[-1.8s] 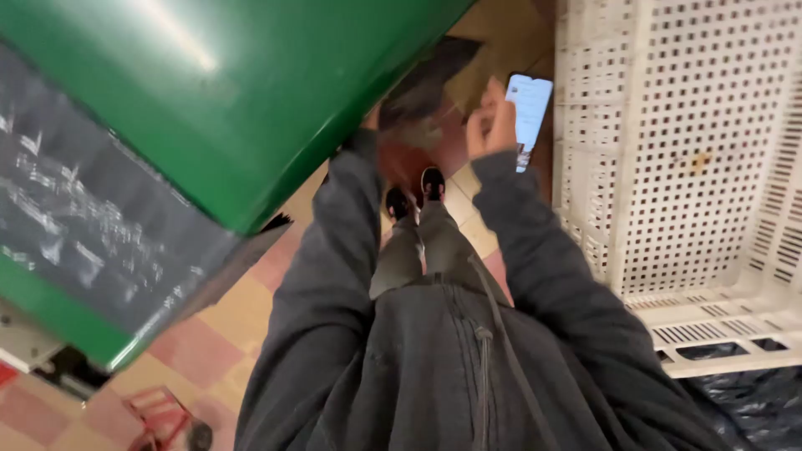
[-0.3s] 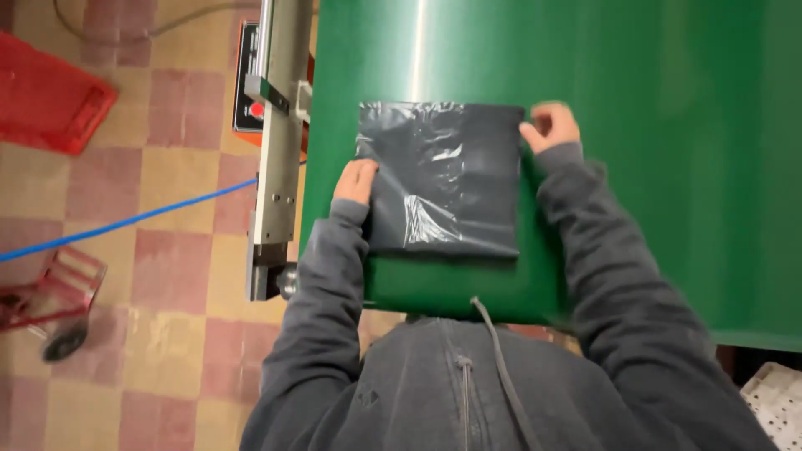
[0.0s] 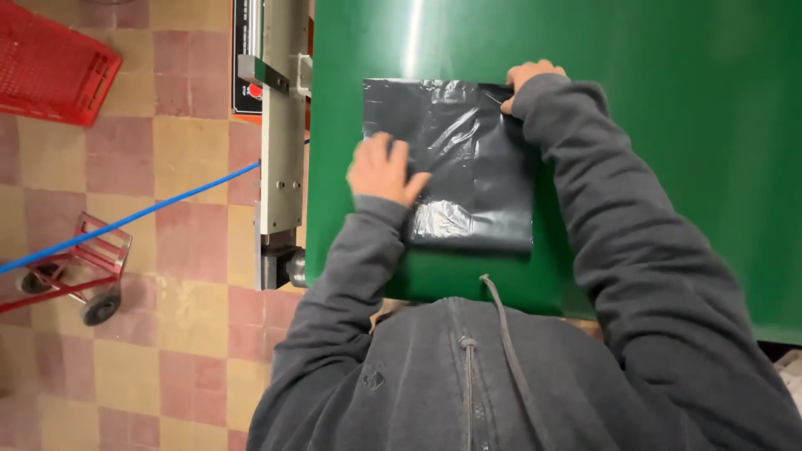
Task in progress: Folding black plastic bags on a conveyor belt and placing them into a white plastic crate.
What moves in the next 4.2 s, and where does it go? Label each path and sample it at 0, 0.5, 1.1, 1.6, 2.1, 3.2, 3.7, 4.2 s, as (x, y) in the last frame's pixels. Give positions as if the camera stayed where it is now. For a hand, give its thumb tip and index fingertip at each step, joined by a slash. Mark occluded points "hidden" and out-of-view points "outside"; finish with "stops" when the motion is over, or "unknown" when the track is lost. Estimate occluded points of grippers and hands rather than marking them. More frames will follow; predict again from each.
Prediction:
black plastic bag: (451, 165) (457, 193) (474, 216) (455, 193) (406, 172) outside (787, 388) outside
left hand: (429, 179)/(409, 147) (344, 165)/(391, 161) (447, 230)/(440, 240) (477, 207)/(460, 192) (430, 177)/(423, 165) (736, 421)/(754, 405) (618, 358)/(622, 344) (641, 371)/(646, 362)
right hand: (502, 112)/(514, 83) (514, 227)/(510, 224) (465, 266)/(461, 256) (545, 317)/(536, 311) (668, 397)/(688, 385) outside (779, 394)/outside (633, 368)/(657, 354)

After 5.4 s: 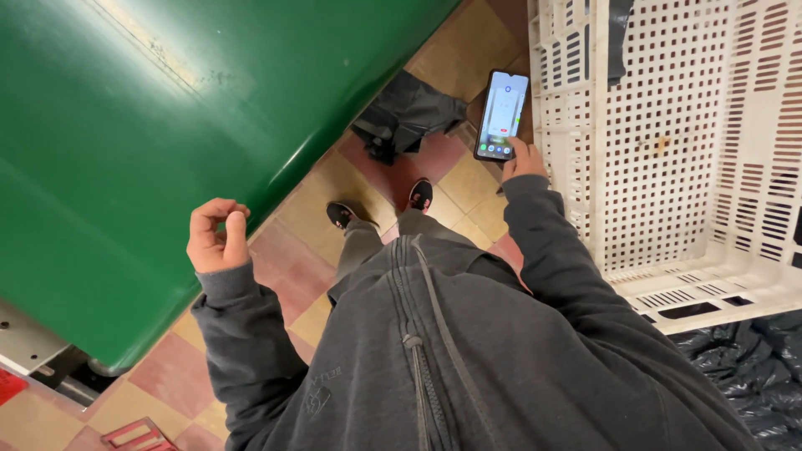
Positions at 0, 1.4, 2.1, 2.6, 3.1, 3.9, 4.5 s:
black plastic bag: hidden hidden hidden (333, 19) (324, 19) (319, 13) outside
left hand: (236, 212)/(229, 207) (42, 94)/(89, 86) (175, 164)/(154, 146) (338, 156)/(305, 114) (338, 95)/(332, 68) (334, 69)/(336, 59) outside
right hand: (514, 160)/(510, 138) (500, 157)/(516, 128) (491, 153)/(507, 122) (497, 146)/(518, 119) (469, 155)/(470, 133) (407, 164)/(405, 154) outside

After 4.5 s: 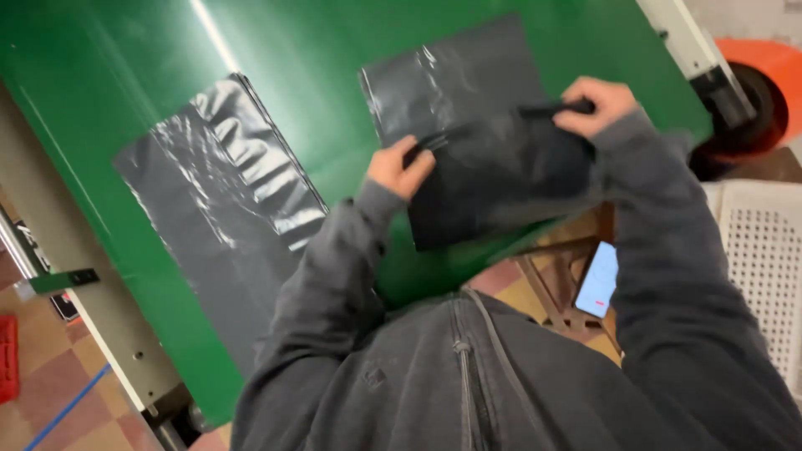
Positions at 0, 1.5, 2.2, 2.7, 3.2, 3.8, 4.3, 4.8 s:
black plastic bag: (474, 138) (473, 156) (497, 187) (402, 249) stops
black plastic bag: (232, 219) (232, 219) (232, 219) (232, 219) (228, 280) (303, 208) (257, 216) (263, 268)
left hand: (432, 159)/(422, 155) (453, 215)/(430, 156) (467, 170)/(454, 172) (332, 340)/(294, 313) (229, 387)/(223, 372) (209, 189)/(203, 188) (181, 218)/(224, 202) (231, 329)/(199, 313)
right hand: (558, 123)/(567, 105) (459, 161)/(465, 116) (521, 191)/(513, 186) (383, 311)/(364, 295) (312, 339)/(295, 340) (282, 144)/(278, 123) (247, 171)/(229, 153) (307, 263)/(295, 260)

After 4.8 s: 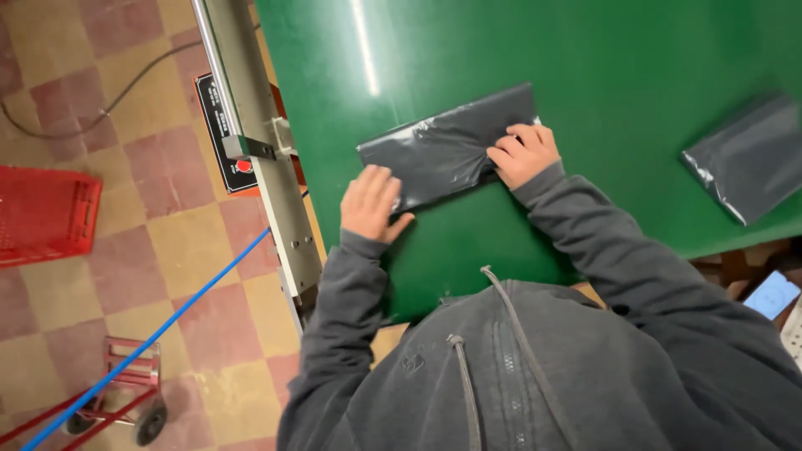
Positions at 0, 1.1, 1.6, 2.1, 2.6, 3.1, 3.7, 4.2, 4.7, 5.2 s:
black plastic bag: (748, 157) (748, 157) outside outside outside outside hidden hidden hidden hidden
black plastic bag: (451, 148) (525, 208) (752, 183) outside outside outside hidden hidden hidden hidden
black plastic bag: hidden hidden hidden hidden hidden hidden (737, 102) (737, 102) (801, 134) (799, 115)
left hand: (404, 203)/(386, 174) (514, 212)/(508, 198) (743, 158)/(724, 141) outside (754, 299)/(770, 281) (693, 284)/(706, 268) (617, 299)/(599, 284) (665, 264)/(699, 230) (703, 230)/(726, 206) (706, 141)/(698, 133)
right hand: (500, 155)/(490, 148) (543, 225)/(571, 205) (795, 196)/outside outside outside outside (679, 268)/(696, 249) (741, 227)/(728, 228) (743, 217)/(745, 208) outside

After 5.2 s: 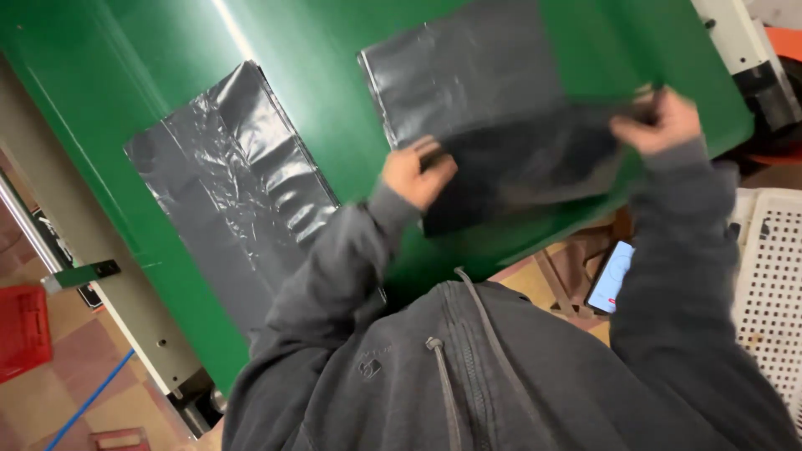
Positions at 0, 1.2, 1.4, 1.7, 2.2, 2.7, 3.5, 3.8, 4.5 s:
black plastic bag: (495, 125) (489, 122) (503, 125) (511, 135) (502, 154) (477, 149) (469, 134) stops
black plastic bag: (238, 200) (238, 200) (238, 200) (238, 200) (238, 200) (238, 200) (281, 239) (298, 183) (266, 210)
left hand: (451, 162)/(446, 154) (366, 132)/(393, 128) (423, 155)/(401, 124) (439, 198)/(435, 193) (463, 140)/(450, 145) (438, 161)/(411, 149) (234, 338)/(230, 326) (200, 164)/(194, 160) (163, 217)/(221, 194)
right hand: (612, 126)/(625, 106) (541, 140)/(534, 131) (537, 163)/(535, 133) (463, 202)/(453, 167) (510, 179)/(506, 181) (511, 194)/(520, 176) (375, 269)/(371, 259) (312, 118)/(314, 106) (293, 184)/(283, 185)

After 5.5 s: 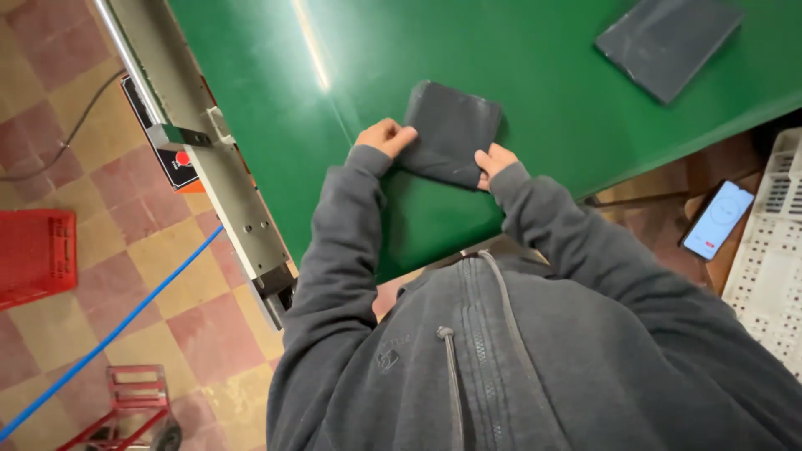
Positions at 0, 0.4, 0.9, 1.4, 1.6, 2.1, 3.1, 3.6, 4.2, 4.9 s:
black plastic bag: (668, 41) (668, 41) (681, 48) outside outside outside hidden hidden hidden hidden
black plastic bag: (449, 134) (642, 97) (754, 12) outside outside outside hidden hidden hidden hidden
left hand: (410, 128)/(398, 136) (538, 116)/(535, 101) (649, 26)/(631, 12) outside outside (722, 184)/(744, 166) (634, 210)/(612, 227) (617, 270)/(598, 262) (627, 287)/(654, 252) (714, 212)/(709, 199)
right hand: (477, 153)/(471, 154) (589, 130)/(611, 112) (700, 51)/(760, 20) outside outside outside outside (706, 210)/(728, 196) (704, 245)/(705, 234) outside

